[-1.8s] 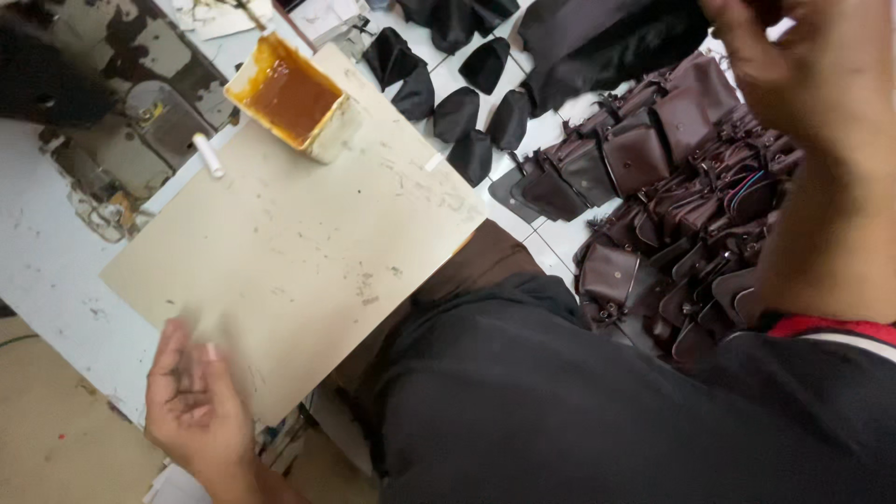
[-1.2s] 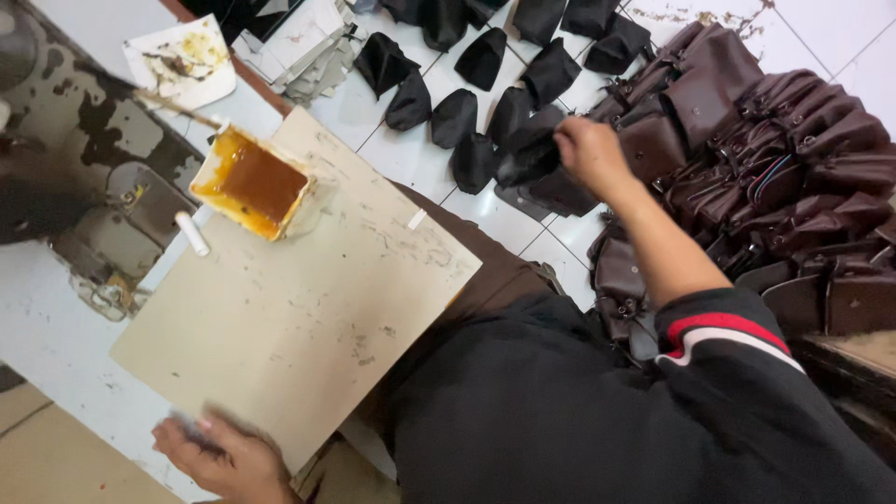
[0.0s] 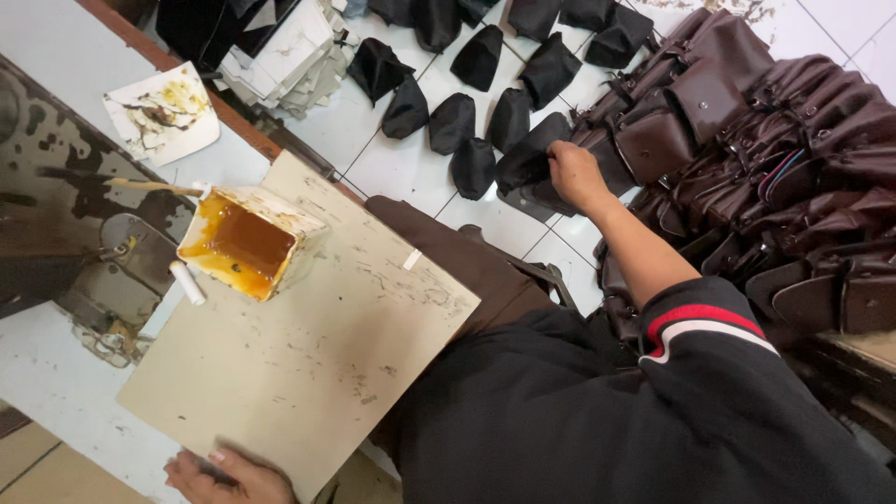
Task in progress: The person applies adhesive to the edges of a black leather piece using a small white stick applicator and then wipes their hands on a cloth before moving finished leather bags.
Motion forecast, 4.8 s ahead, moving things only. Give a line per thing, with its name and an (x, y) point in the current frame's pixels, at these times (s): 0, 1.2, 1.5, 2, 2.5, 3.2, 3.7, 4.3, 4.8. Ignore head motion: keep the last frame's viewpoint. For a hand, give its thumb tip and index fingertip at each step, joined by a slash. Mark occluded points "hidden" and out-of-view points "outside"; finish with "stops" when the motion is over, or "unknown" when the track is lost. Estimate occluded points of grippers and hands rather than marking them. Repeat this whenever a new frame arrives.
black fabric lining piece: (531, 154) (420, 56) (346, 88) (296, 98) (395, 200) stops
left hand: (214, 454)/(184, 454) (216, 442)/(176, 448) (220, 433)/(172, 446) (225, 433)/(176, 442) (226, 437)/(176, 450) (290, 458)/(266, 437) outside/(215, 473) outside outside
right hand: (554, 162)/(551, 159) (475, 80)/(474, 77) (413, 99)/(415, 101) (349, 131)/(338, 126) (436, 176)/(436, 175) outside outside/(143, 498) outside (172, 86)/(191, 40)

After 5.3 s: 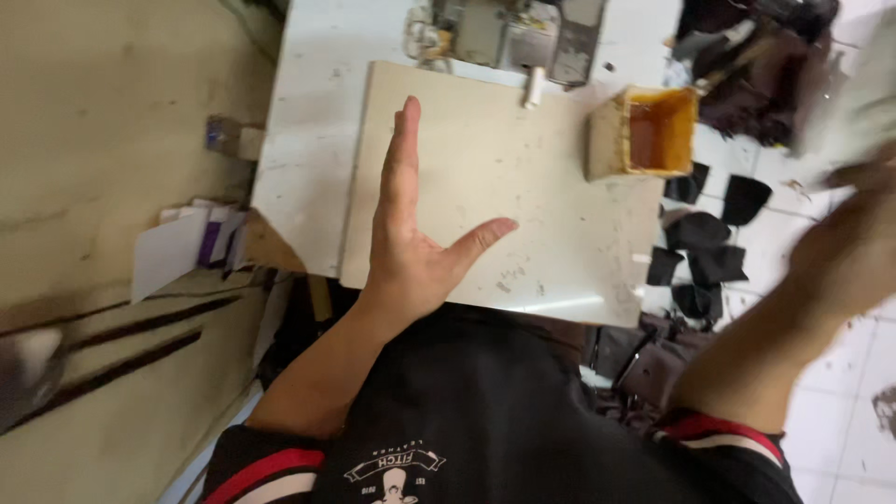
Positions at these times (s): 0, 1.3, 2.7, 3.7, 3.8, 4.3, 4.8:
glue-stained white card: hidden (520, 188) (553, 164) (555, 155) (541, 173) (513, 151) (508, 158)
left hand: (511, 223)/(408, 113) (500, 227)/(500, 236) (487, 244)/(496, 233) (452, 245)/(460, 165) (471, 288)/(453, 159) (551, 399)/(521, 236) (545, 389)/(482, 201)

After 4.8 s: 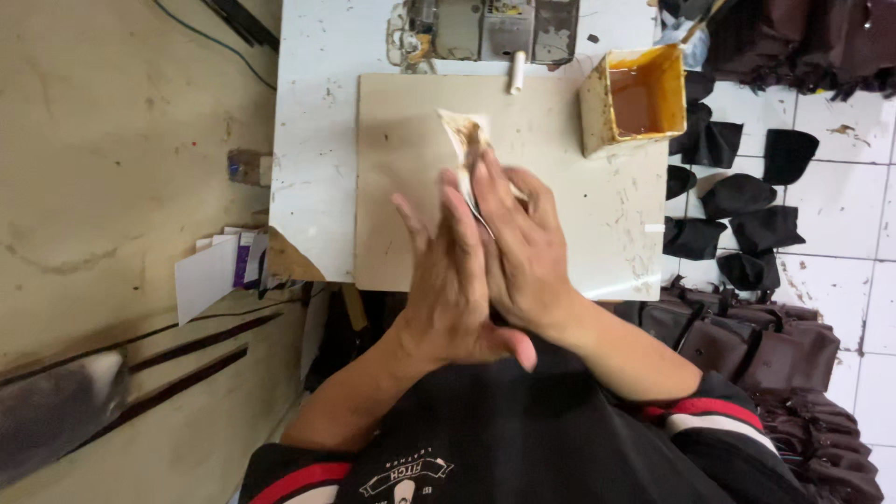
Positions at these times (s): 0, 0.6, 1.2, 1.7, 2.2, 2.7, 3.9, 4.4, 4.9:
square glue container with brush: (634, 99) (634, 99) (634, 99) (634, 99) (634, 99) (634, 99) (645, 81) outside outside
glue-stained white card: (468, 151) (463, 159) (528, 132) (533, 172) (568, 233) (649, 189) (663, 58) outside outside
left hand: (530, 367)/(446, 195) (550, 369)/(468, 201) (301, 311)/(406, 184) (456, 264)/(447, 190) (494, 226)/(516, 199) (627, 168)/(619, 173) (647, 151)/(616, 37) (651, 21)/outside (618, 7)/(616, 29)
right hand: (480, 226)/(484, 167) (498, 229)/(488, 168) (594, 135)/(582, 163) (609, 160)/(564, 144) (612, 238)/(610, 214) (623, 252)/(651, 208) (601, 98)/(616, 31) (606, 188)/(611, 170) (638, 180)/(631, 157)

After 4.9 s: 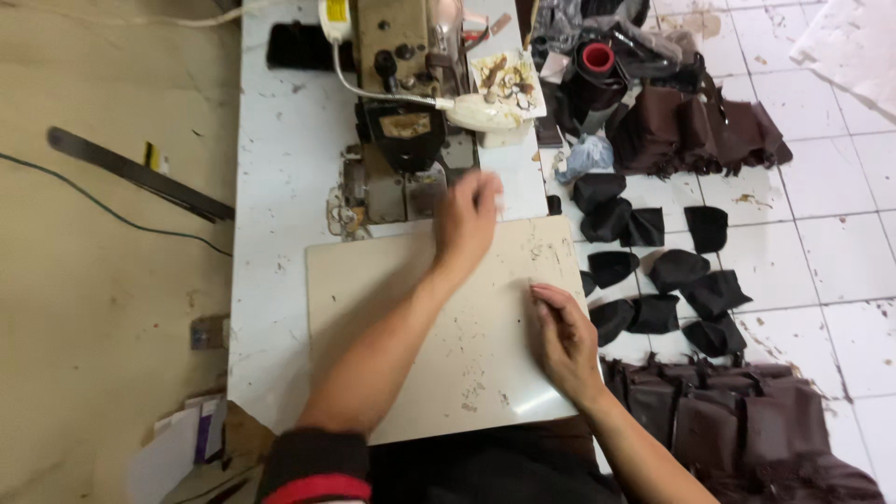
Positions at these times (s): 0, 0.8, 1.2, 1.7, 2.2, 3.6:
left hand: (494, 180)/(499, 192) (435, 448)/(491, 456) (382, 445)/(415, 476) (422, 440)/(423, 406) (455, 376)/(482, 392) (486, 420)/(467, 408)
right hand: (544, 308)/(533, 290) outside outside (522, 478)/(429, 421) (591, 452)/(525, 379) outside/(457, 460)

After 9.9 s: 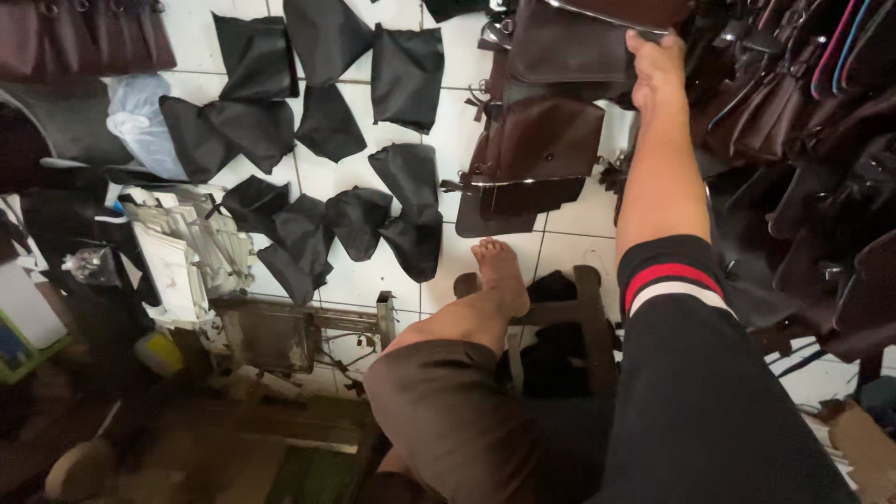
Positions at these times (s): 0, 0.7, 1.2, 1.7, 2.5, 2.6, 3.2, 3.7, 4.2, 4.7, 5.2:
stack of brown leather bags: (588, 28) (579, 17) (589, 9) (367, 169) outside outside outside outside outside outside outside
right hand: (629, 28)/(645, 20) (631, 3)/outside outside (426, 191)/(446, 180) outside outside outside outside outside outside outside

